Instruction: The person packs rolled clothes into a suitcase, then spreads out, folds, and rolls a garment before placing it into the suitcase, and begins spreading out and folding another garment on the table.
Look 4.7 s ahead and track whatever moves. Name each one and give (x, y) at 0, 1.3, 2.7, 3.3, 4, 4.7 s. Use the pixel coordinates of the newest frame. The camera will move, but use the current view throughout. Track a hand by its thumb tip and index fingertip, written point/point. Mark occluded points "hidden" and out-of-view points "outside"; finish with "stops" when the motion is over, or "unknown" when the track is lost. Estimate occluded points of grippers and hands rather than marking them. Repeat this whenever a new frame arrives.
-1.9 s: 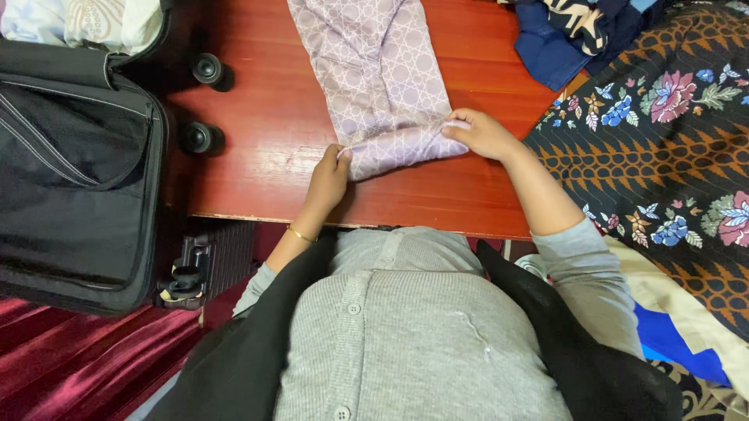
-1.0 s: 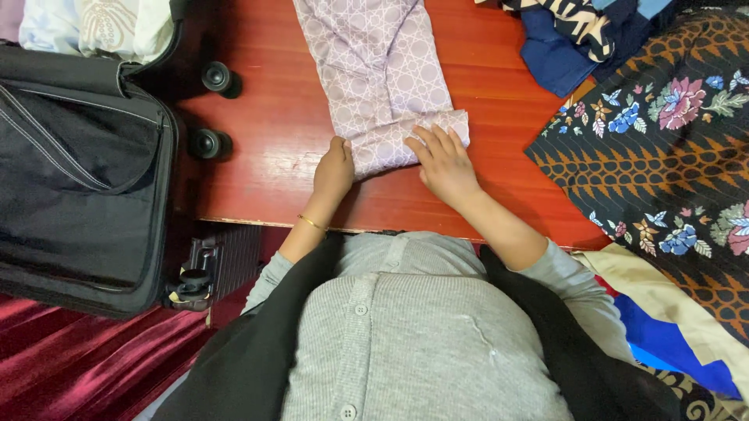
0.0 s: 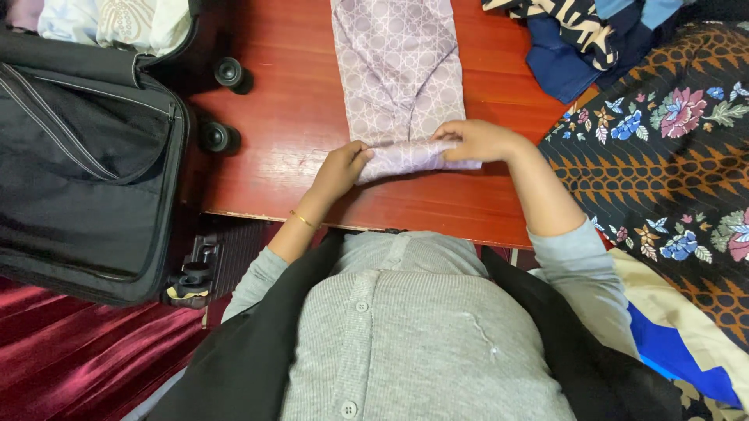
lilac geometric-patterned garment: (403, 94) (404, 96) (406, 83) (413, 64) (413, 65) (404, 107)
left hand: (371, 154)/(368, 154) (353, 152)/(352, 153) (373, 154)/(375, 139) (374, 92)/(368, 99) (393, 127)/(383, 96) (373, 122)/(369, 116)
right hand: (444, 159)/(432, 142) (420, 176)/(431, 138) (447, 150)/(434, 130) (455, 102)/(459, 75) (435, 107)/(429, 83) (424, 144)/(421, 111)

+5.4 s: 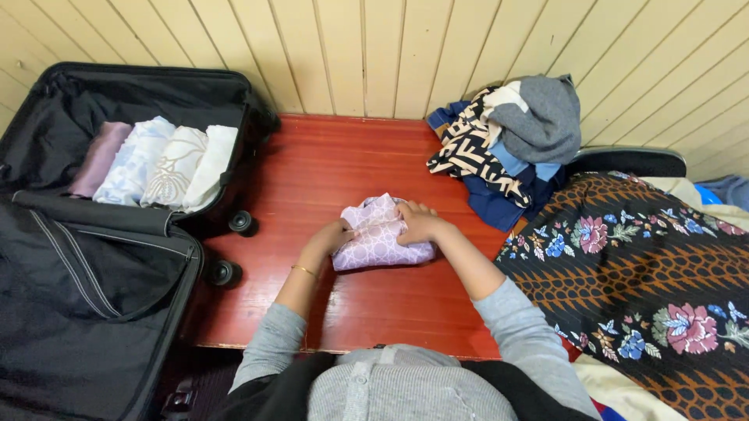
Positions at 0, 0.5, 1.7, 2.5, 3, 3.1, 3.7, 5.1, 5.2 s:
lilac geometric-patterned garment: (379, 236) (381, 227) (351, 217) (20, 204) outside outside outside outside (1, 139)
left hand: (359, 233)/(349, 231) (373, 264)/(361, 225) (346, 226)/(337, 218) (28, 239)/outside outside outside outside (14, 154)/outside (15, 155)/outside
right hand: (401, 240)/(399, 216) (396, 230)/(393, 217) (355, 226)/(354, 218) (48, 232)/(57, 211) outside outside (62, 158)/(72, 156) (17, 174)/(15, 167) (19, 175)/(21, 168)

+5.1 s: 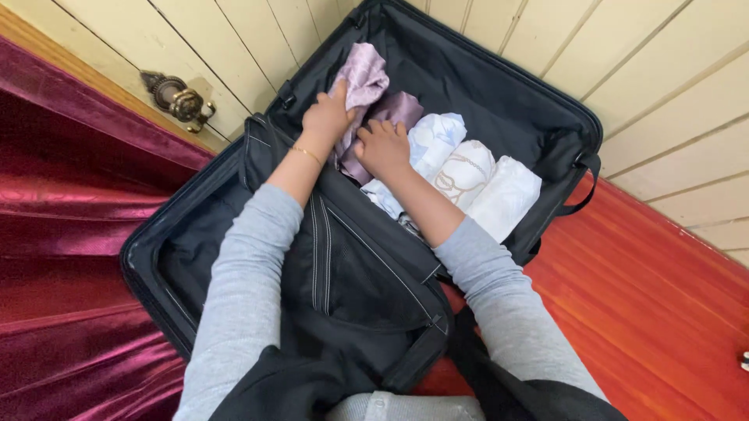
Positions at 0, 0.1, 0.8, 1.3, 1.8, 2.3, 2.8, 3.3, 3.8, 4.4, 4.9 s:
left hand: (359, 112)/(342, 79) (355, 110)/(345, 81) (352, 136)/(352, 91) (343, 129)/(358, 98) (360, 113)/(356, 86) (365, 115)/(364, 85) (352, 126)/(365, 91) (354, 128)/(367, 97) (349, 120)/(346, 109) (412, 164)/(395, 133) (446, 191)/(432, 148)
right hand: (359, 144)/(360, 134) (359, 144)/(362, 136) (359, 147)/(360, 139) (360, 143)/(366, 130) (353, 151)/(362, 127) (350, 172)/(361, 132) (351, 157)/(349, 153) (356, 160)/(358, 157) (345, 170)/(338, 161) (454, 220)/(472, 189) (489, 257)/(491, 248)

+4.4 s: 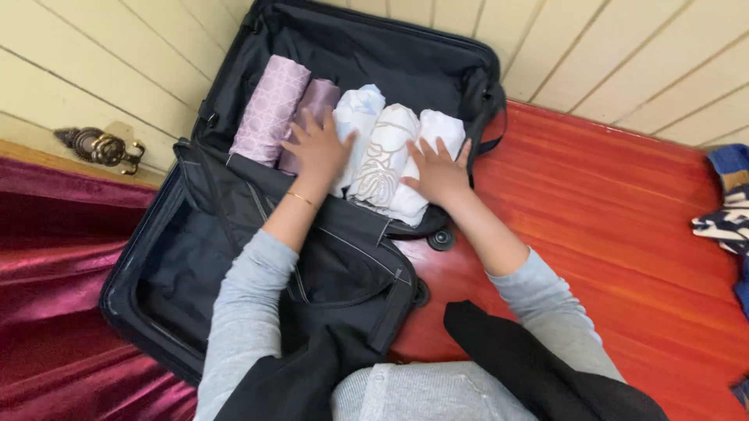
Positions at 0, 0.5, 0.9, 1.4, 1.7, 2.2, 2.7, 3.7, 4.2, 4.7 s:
left hand: (349, 140)/(324, 116) (384, 154)/(359, 118) (411, 160)/(382, 130) (655, 347)/(680, 314) (671, 353)/(691, 326) (690, 357)/(704, 332) (730, 416)/outside outside (677, 265)/(673, 240) outside/(695, 404)
right hand: (400, 178)/(408, 144) (436, 201)/(436, 192) (517, 281)/(540, 254) (687, 408)/(742, 411) outside outside outside outside outside outside

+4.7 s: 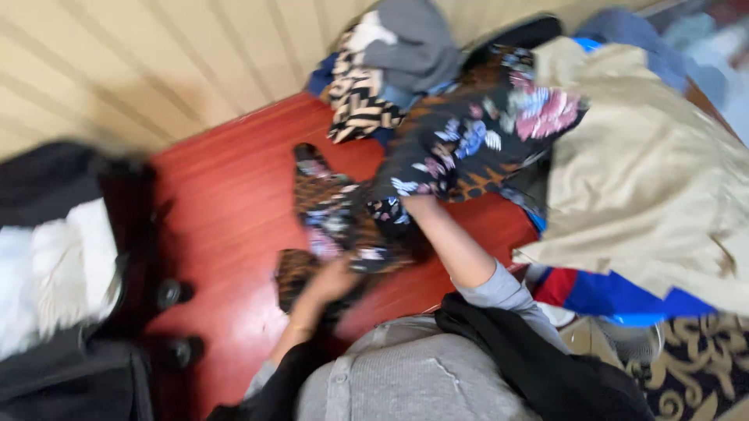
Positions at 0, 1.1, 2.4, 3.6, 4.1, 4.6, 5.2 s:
black and brown floral batik garment: (404, 187) (332, 210) (349, 221) (330, 245) (344, 250) (347, 249) (338, 239)
left hand: (360, 270)/(362, 250) (234, 249)/(206, 242) (242, 286)/(211, 283) (243, 234)/(225, 227) (181, 288)/(177, 291) (234, 236)/(206, 219) (182, 193)/(184, 182)
right hand: (379, 170)/(375, 159) (385, 209)/(382, 198) (408, 186)/(414, 183) (391, 199)/(396, 186) (511, 145)/(519, 151) (461, 171)/(483, 144) (401, 190)/(400, 173)

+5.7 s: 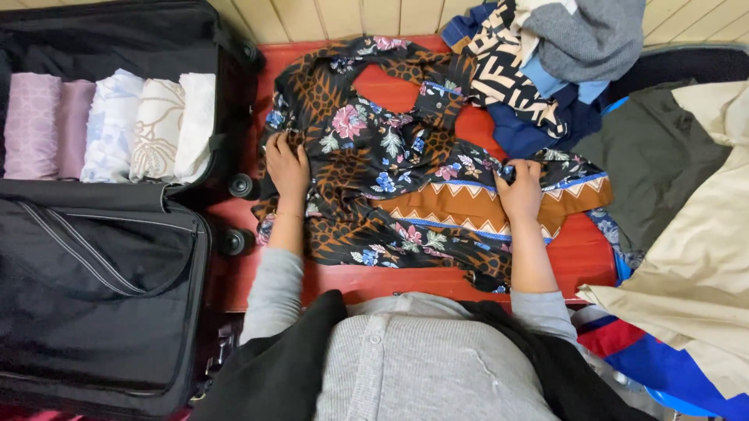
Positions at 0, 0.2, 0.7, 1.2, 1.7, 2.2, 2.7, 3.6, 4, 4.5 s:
black and brown floral batik garment: (392, 175) (393, 176) (388, 188) (389, 175) (377, 188) (378, 157) (377, 152) (372, 162) (377, 174) (376, 182)
left hand: (299, 146)/(280, 131) (297, 164)/(281, 152) (290, 123)/(273, 109) (294, 120)/(287, 109) (208, 90)/(202, 86) (303, 146)/(273, 118) (305, 138)/(280, 115) (269, 228)/(238, 221) (280, 241)/(243, 243) (267, 251)/(263, 244)
right hand: (494, 173)/(509, 164) (496, 178)/(511, 173) (500, 188)/(509, 181) (500, 187)/(511, 182) (539, 125)/(553, 119) (469, 163)/(496, 138) (474, 153)/(493, 153) (512, 200)/(504, 194) (521, 206)/(492, 196) (511, 204)/(492, 201)

